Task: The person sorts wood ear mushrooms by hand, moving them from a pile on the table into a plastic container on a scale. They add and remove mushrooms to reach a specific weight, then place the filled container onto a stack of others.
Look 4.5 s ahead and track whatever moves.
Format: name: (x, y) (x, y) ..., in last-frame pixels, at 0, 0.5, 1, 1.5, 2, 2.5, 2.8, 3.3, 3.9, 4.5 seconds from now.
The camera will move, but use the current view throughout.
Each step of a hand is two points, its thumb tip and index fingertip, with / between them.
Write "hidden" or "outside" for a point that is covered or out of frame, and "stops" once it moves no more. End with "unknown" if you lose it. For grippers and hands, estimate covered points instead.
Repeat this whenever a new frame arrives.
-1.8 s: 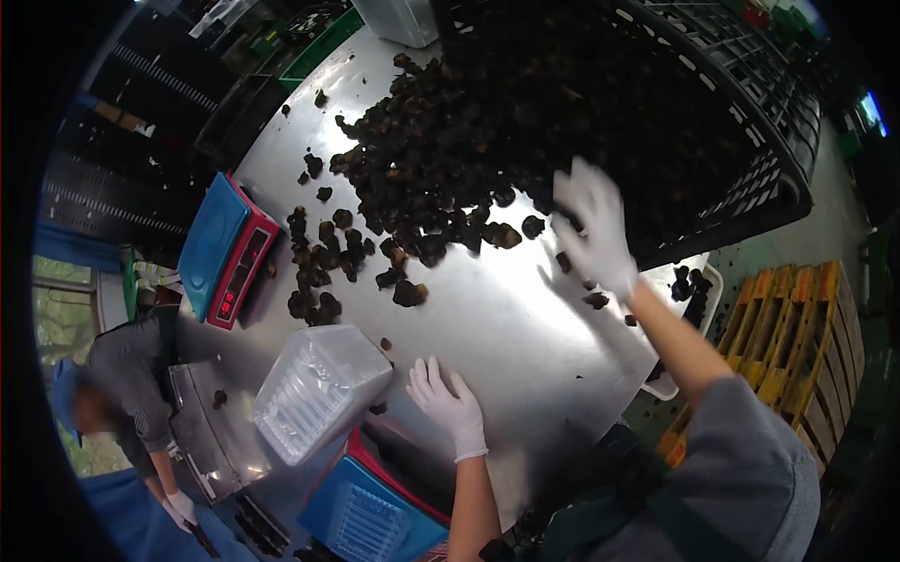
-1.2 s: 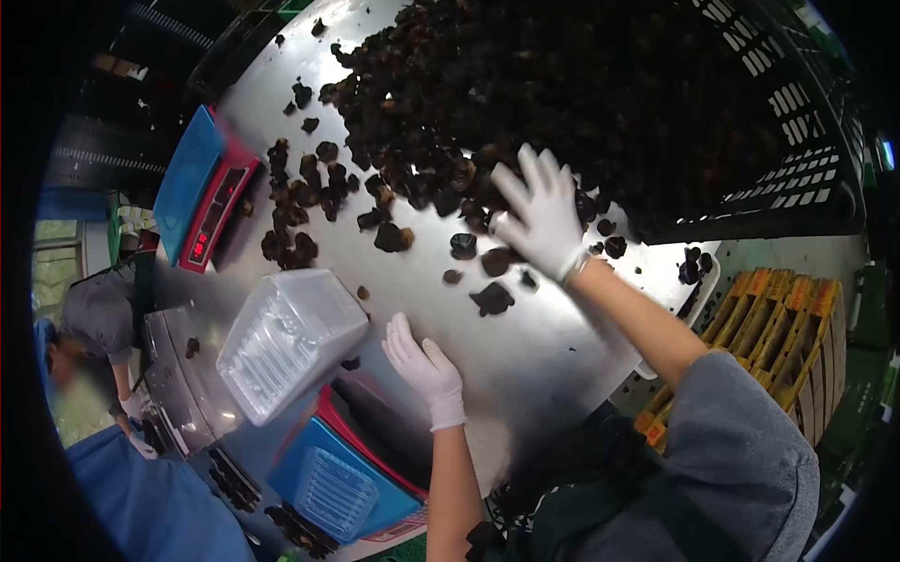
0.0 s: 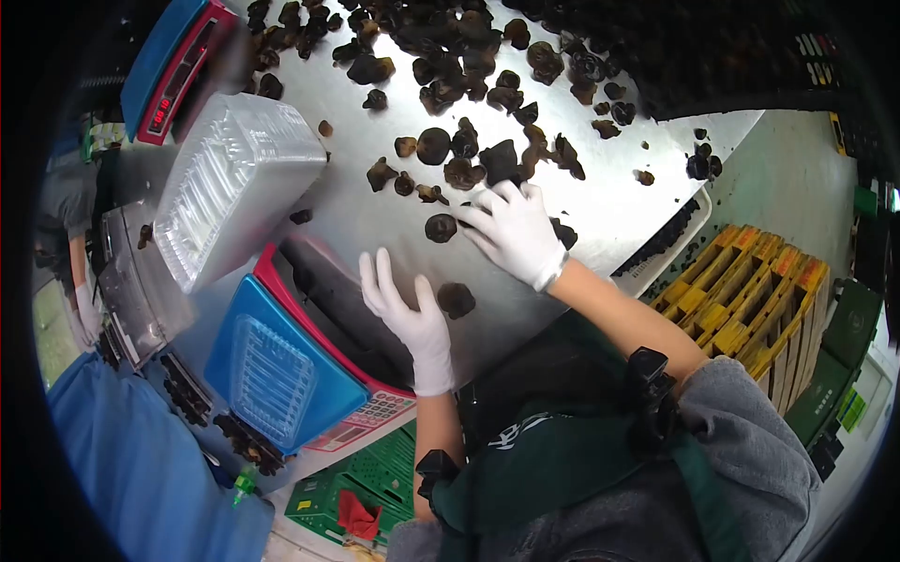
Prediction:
small heap of wood ear mushrooms: hidden hidden hidden hidden (436, 309) (429, 301) (429, 301) (434, 283) (399, 300) (431, 271)
angular black wood ear mushroom: (499, 162) (499, 162) (521, 165) (540, 182) hidden hidden hidden hidden hidden hidden
left hand: (417, 281)/(383, 251) (495, 236)/(489, 188) (408, 280)/(389, 251) (536, 265)/(540, 230) (405, 298)/(386, 273) (384, 260)/(365, 236) (432, 80)/(406, 45) (426, 235)/(419, 207) (374, 301)/(359, 271) (378, 293)/(363, 271)
right hand: (472, 230)/(465, 214) (537, 198)/(551, 151) (540, 177)/(540, 158) (537, 210)/(545, 157) (460, 248)/(451, 231) (562, 170)/(560, 160) (668, 182)/(674, 157) (545, 72)/(525, 56) (411, 303)/(392, 282) (698, 216)/(709, 201)

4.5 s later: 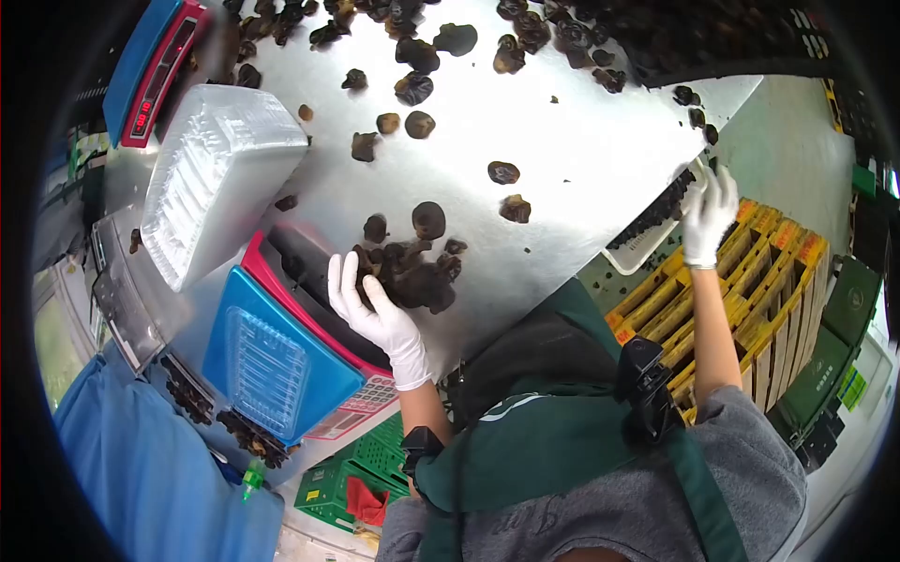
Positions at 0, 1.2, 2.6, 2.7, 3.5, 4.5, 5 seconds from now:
left hand: (366, 275)/(350, 253) (379, 158)/(346, 124) (363, 175)/(350, 145) (362, 247)/(339, 217) (390, 178)/(368, 147) (467, 76)/(474, 60) (425, 28)/outside
right hand: (695, 185)/(706, 170) (396, 135)/(383, 108) (474, 145)/(460, 131) (498, 56)/(500, 27) (464, 145)/(454, 115) (669, 165)/(661, 141) outside

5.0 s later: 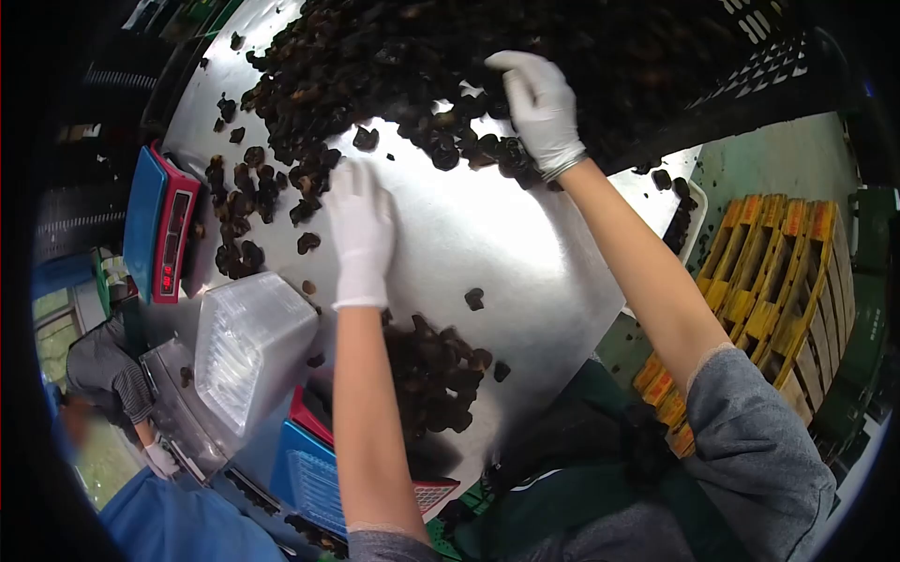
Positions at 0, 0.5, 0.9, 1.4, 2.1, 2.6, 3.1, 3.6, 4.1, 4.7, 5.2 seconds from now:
left hand: (381, 192)/(364, 155) (423, 226)/(420, 183) (383, 205)/(378, 168) (440, 222)/(446, 204) (385, 285)/(363, 252) (373, 310)/(354, 282) (367, 373)/(356, 354) (363, 383)/(351, 365) (366, 268)/(360, 248) (396, 245)/(362, 210) (399, 230)/(359, 210)
right hand: (507, 79)/(492, 63) (515, 319)/(499, 299) (508, 245)/(504, 235) (513, 251)/(497, 224) (455, 292)/(429, 256) (468, 266)/(467, 220) (388, 229)/(383, 197) (625, 246)/(626, 225) (403, 320)/(382, 301) (407, 137)/(409, 130) (677, 243)/(680, 230)

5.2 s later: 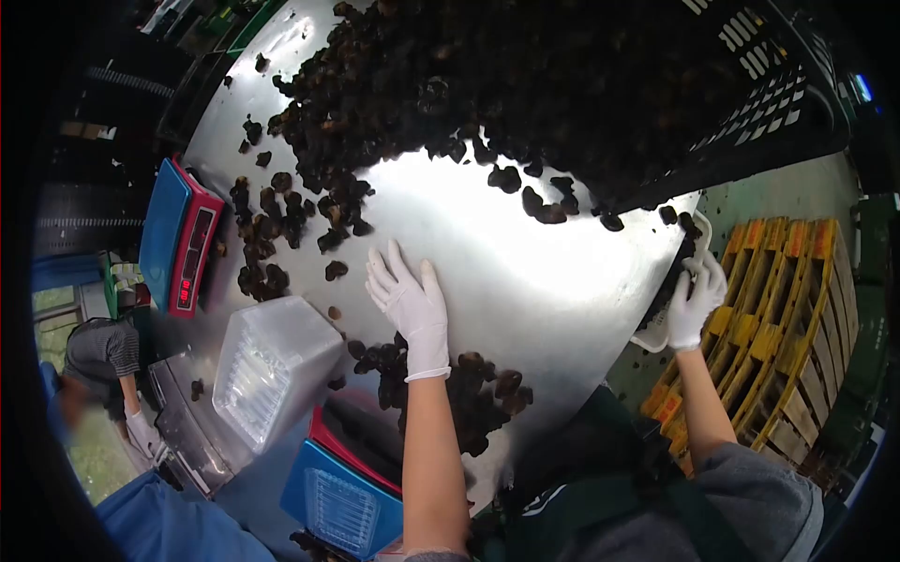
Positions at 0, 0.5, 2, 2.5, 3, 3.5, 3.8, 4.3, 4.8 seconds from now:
small heap of wood ear mushrooms: (471, 393) (471, 393) (471, 393) (471, 393) (471, 393) (471, 393) (464, 360) (462, 343) (462, 343)
left hand: (426, 263)/(388, 242) (421, 255)/(386, 242) (392, 355)/(368, 340) (436, 257)/(446, 228) (405, 269)/(400, 240) (483, 295)/(486, 258) (433, 322)/(435, 300) (439, 236)/(435, 198) (400, 245)/(393, 221)
right hand: (682, 274)/(685, 261) (421, 110)/(438, 97) (439, 159)/(431, 135) (504, 238)/(497, 212) (518, 265)/(511, 247) (504, 272)/(503, 230) (469, 186)/(470, 154) (457, 278)/(450, 231) (408, 250)/(395, 226)

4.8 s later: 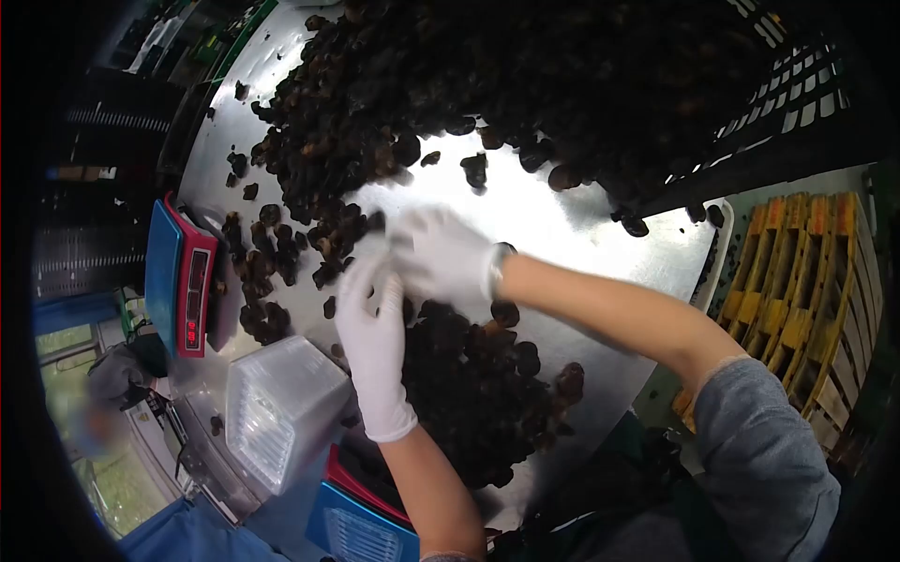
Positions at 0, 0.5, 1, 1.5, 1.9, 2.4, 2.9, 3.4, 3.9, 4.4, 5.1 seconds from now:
small heap of wood ear mushrooms: (471, 386) (471, 386) (479, 402) (484, 400) (504, 407) (494, 396) (480, 392) (480, 392) (480, 392) (474, 416) (490, 403)
left hand: (394, 280)/(383, 253) (435, 224)/(415, 188) (416, 339)/(420, 304) (420, 346)/(411, 318) (480, 340)/(481, 308) (476, 344)/(474, 319) (458, 238)/(471, 216) (441, 182)/(406, 122) (446, 245)/(441, 204) (360, 298)/(341, 275) (469, 245)/(470, 224)
right hand: (407, 280)/(390, 255) (542, 255)/(532, 209) (471, 359)/(464, 332) (595, 255)/(594, 250) (549, 315)/(529, 285) (734, 286)/(731, 275) (422, 80)/(423, 53) (497, 94)/(510, 54) (475, 280)/(470, 233) (452, 396)/(434, 368) (469, 335)/(460, 294)

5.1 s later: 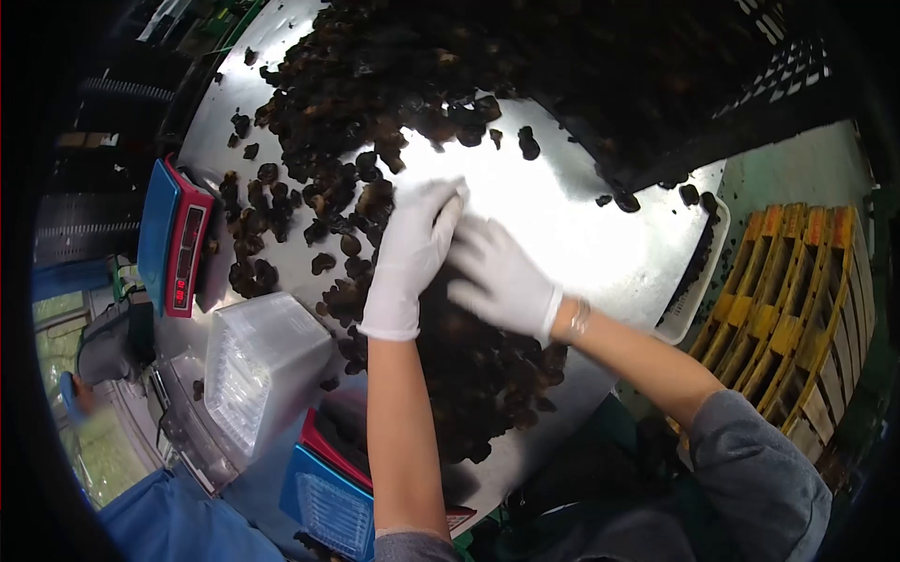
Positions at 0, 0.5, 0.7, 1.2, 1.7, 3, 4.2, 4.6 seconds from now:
small heap of wood ear mushrooms: (471, 368) (459, 346) (459, 346) (459, 346) (471, 346) (462, 340) (462, 340) (454, 341)
left hand: (460, 201)/(462, 183) (403, 251)/(404, 242) (399, 181)/(383, 147) (422, 210)/(416, 170) (448, 267)/(451, 241) (410, 195)/(377, 157) (406, 212)/(393, 190) (362, 289)/(358, 266)
right hand: (453, 295)/(447, 254) (448, 198)/(429, 168) (455, 152)/(454, 111) (465, 199)/(450, 167) (389, 157)/(388, 138) (458, 152)/(457, 114) (522, 201)/(529, 158) (485, 224)/(470, 214)

